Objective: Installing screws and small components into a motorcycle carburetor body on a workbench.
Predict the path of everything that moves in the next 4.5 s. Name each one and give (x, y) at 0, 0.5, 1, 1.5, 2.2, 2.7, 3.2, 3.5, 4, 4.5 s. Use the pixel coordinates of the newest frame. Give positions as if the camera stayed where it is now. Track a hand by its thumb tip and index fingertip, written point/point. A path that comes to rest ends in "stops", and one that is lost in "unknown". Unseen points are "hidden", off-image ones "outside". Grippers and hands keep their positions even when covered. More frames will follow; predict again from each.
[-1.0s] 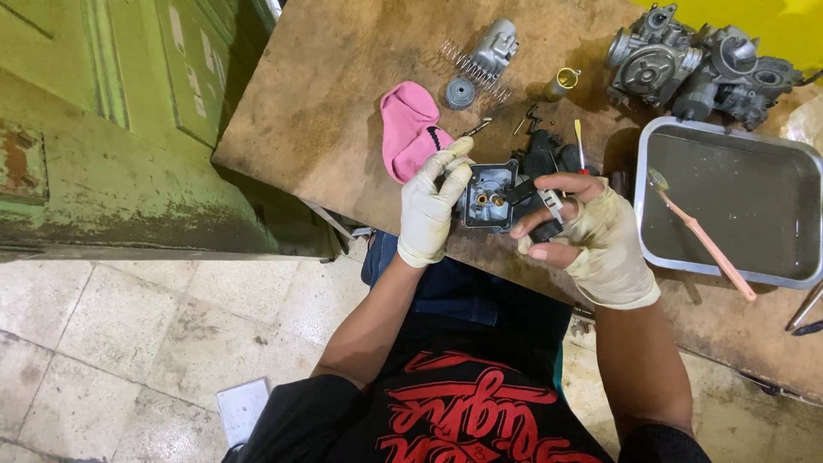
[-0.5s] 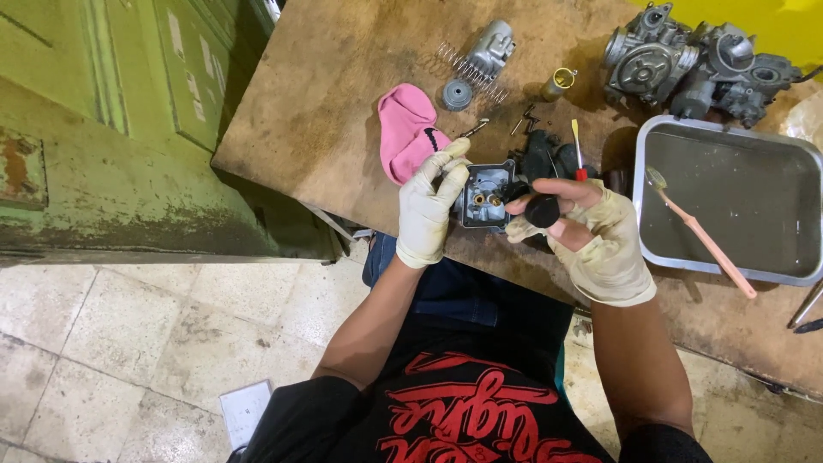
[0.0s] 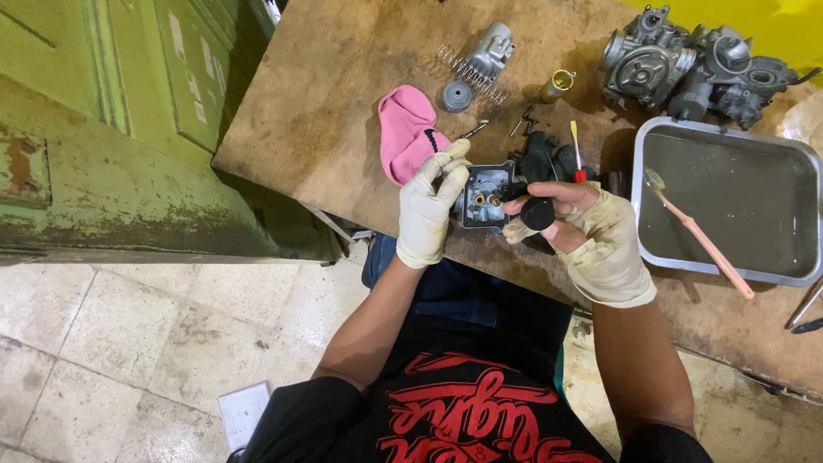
black carburetor float with metal tab: (532, 210) (541, 212) (519, 204) (504, 187) (501, 187) (502, 190) (503, 192) stops
left hand: (469, 169)/(464, 145) (467, 169)/(465, 143) (467, 169)/(464, 145) (485, 185)/(476, 150) (494, 190)/(484, 151) (495, 187)/(483, 151) (494, 186)/(484, 151) (473, 172)/(483, 153) stops
right hand: (546, 246)/(531, 194) (553, 227)/(540, 197) (523, 213)/(523, 182) (517, 193)/(522, 155) (543, 199)/(538, 180) (558, 208)/(556, 197) (508, 222)/(521, 177) (502, 221)/(519, 178) (497, 232)/(515, 191) (503, 228)/(502, 189)

